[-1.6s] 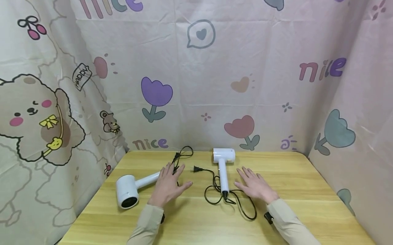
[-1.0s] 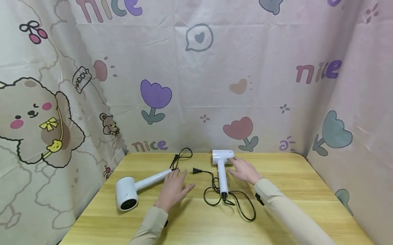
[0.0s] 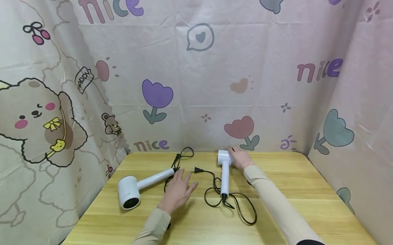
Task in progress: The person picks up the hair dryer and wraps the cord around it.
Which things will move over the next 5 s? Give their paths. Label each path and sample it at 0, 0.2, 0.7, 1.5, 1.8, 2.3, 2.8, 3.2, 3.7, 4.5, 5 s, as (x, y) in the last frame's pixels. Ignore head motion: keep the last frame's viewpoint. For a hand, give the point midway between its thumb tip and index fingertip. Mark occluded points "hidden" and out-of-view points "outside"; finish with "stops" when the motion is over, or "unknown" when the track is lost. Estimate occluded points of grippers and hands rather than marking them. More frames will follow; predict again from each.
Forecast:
white hair dryer with copper nozzle and black cord: (226, 165) (228, 167) (235, 169) (241, 163) (241, 166) (239, 166) (240, 164) (241, 159) (245, 153) (251, 159) (255, 151)
left hand: (189, 179) (191, 181) (192, 180) (194, 177) (195, 168) (207, 167) (204, 164) (201, 167) (208, 161) (210, 154) (214, 161)
right hand: (227, 157) (231, 162) (241, 167) (248, 165) (245, 169) (243, 166) (245, 164) (247, 160) (252, 153) (256, 160) (261, 153)

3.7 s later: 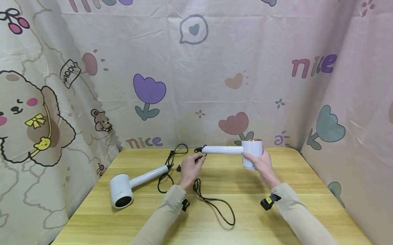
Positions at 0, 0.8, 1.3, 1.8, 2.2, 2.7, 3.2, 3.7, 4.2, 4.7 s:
white hair dryer with copper nozzle and black cord: (239, 150) (246, 156) (249, 148) (251, 149) (248, 153) (251, 157) (254, 157) (248, 152) (253, 150) (248, 156)
left hand: (202, 159) (204, 152) (208, 159) (210, 160) (208, 159) (206, 152) (201, 147) (202, 154) (210, 161) (210, 164)
right hand: (247, 150) (250, 157) (256, 150) (259, 147) (254, 149) (256, 153) (259, 155) (254, 153) (260, 150) (255, 151)

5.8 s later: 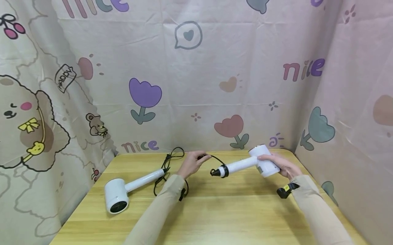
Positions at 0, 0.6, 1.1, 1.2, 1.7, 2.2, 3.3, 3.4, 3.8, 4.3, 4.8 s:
white hair dryer with copper nozzle and black cord: (252, 161) (250, 156) (253, 151) (252, 151) (247, 153) (248, 151) (245, 164) (246, 164) (249, 164) (251, 155) (249, 151)
left hand: (207, 159) (203, 162) (209, 166) (211, 167) (209, 167) (205, 164) (203, 156) (203, 156) (198, 156) (204, 161) (208, 164)
right hand: (258, 158) (255, 156) (259, 151) (259, 150) (256, 147) (257, 146) (250, 158) (252, 158) (253, 159) (258, 154) (256, 151)

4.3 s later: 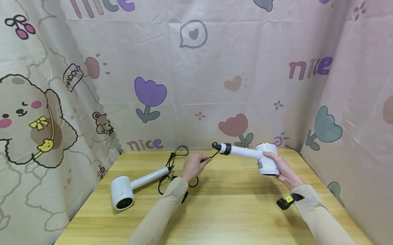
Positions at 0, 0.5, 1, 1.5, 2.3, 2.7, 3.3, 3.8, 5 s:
white hair dryer with copper nozzle and black cord: (255, 154) (254, 151) (255, 151) (253, 152) (252, 155) (250, 160) (249, 163) (252, 165) (256, 165)
left hand: (208, 160) (212, 162) (214, 166) (215, 168) (214, 164) (210, 163) (204, 155) (204, 153) (207, 164)
right hand: (263, 153) (261, 150) (262, 152) (262, 151) (262, 151) (258, 154) (255, 158) (258, 161) (261, 163)

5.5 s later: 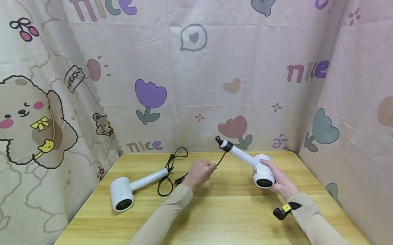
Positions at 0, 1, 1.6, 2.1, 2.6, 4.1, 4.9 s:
white hair dryer with copper nozzle and black cord: (252, 161) (264, 151) (263, 153) (253, 160) (251, 165) (260, 162) (258, 154)
left hand: (212, 170) (210, 175) (210, 167) (205, 148) (200, 146) (202, 158) (210, 167)
right hand: (258, 163) (272, 153) (274, 150) (261, 155) (256, 160) (267, 160) (265, 156)

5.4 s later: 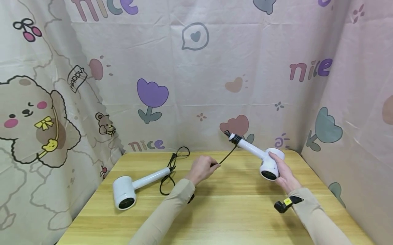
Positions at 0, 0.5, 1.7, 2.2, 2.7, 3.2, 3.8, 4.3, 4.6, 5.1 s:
white hair dryer with copper nozzle and black cord: (261, 154) (261, 157) (255, 162) (249, 167) (251, 170) (253, 171) (256, 167) (256, 160) stops
left hand: (216, 168) (218, 168) (216, 159) (213, 155) (208, 154) (205, 153) (207, 157) (210, 160) (213, 165) (215, 167)
right hand: (268, 156) (269, 157) (265, 157) (256, 161) (257, 164) (259, 166) (261, 164) (264, 160) stops

